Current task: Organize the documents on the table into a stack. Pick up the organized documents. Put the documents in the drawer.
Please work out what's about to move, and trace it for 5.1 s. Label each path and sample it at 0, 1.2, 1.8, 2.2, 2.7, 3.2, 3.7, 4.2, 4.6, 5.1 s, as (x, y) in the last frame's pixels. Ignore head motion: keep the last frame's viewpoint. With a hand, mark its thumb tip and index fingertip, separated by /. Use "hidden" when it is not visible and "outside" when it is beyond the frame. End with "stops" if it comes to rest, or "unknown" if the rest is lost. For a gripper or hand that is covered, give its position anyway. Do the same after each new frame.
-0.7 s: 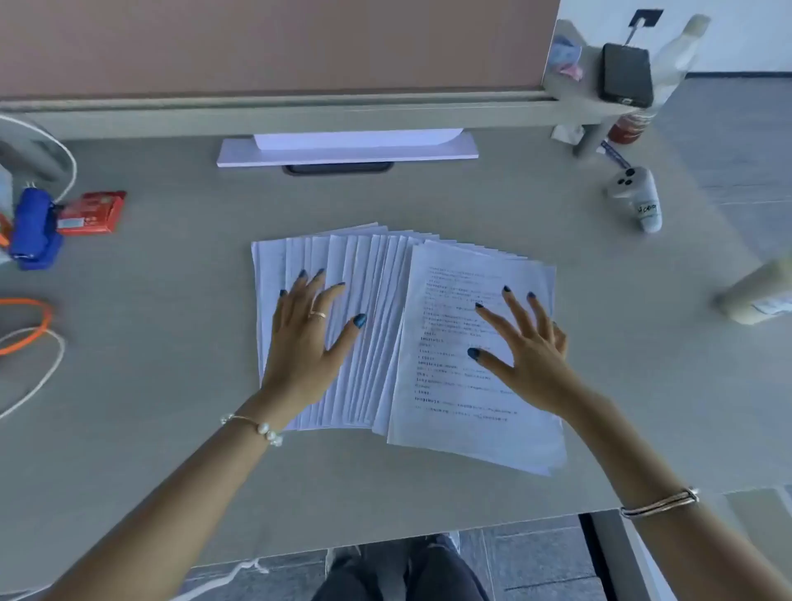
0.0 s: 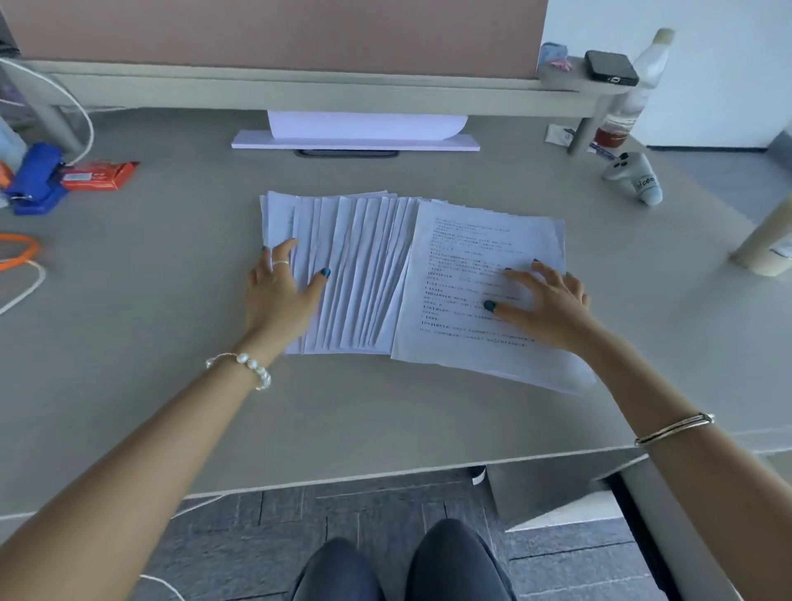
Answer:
stack of printed white papers: (418, 285) (390, 216) (418, 158) (430, 162) (463, 157) (458, 167) (572, 171) outside outside outside
left hand: (321, 271)/(292, 242) (329, 209)/(312, 170) (367, 209)/(351, 187) (379, 210)/(355, 186) (394, 219)/(376, 209) (398, 239)/(396, 234) (497, 232)/(501, 228) outside outside outside
right hand: (490, 305)/(505, 269) (431, 205)/(447, 201) (464, 191)/(472, 181) (463, 209)/(474, 189) (465, 228)/(481, 226) (478, 239)/(496, 235) (683, 268)/(664, 240) outside outside outside

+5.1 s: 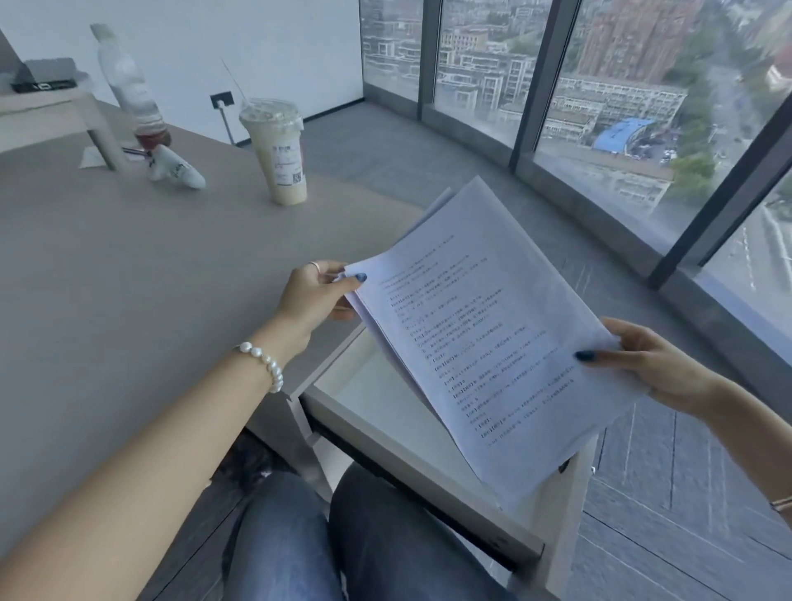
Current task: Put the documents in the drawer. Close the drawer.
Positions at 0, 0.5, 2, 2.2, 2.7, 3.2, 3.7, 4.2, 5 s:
stack of printed white papers: (489, 341) (512, 359) (448, 417) (448, 417) (448, 417) (448, 417) (448, 417) hidden hidden
light gray desk drawer: (439, 440) (439, 440) (452, 422) (450, 425) (427, 410) (395, 385) (386, 377) (364, 355) (363, 341)
left hand: (363, 277)/(356, 271) (372, 258)/(368, 250) (384, 261)/(379, 261) (385, 263)/(377, 262) (384, 263)/(376, 262) (382, 263)/(375, 260) (383, 262)/(374, 258) (378, 258)/(372, 257) (378, 254)/(372, 255)
right hand: (581, 359)/(564, 341) (596, 371)/(573, 357) (575, 472)/(571, 371) (573, 477)/(567, 375) (517, 442)/(524, 352) (426, 384)/(466, 314) (403, 391)/(445, 323) (354, 368)/(398, 304) (347, 348)/(382, 286)

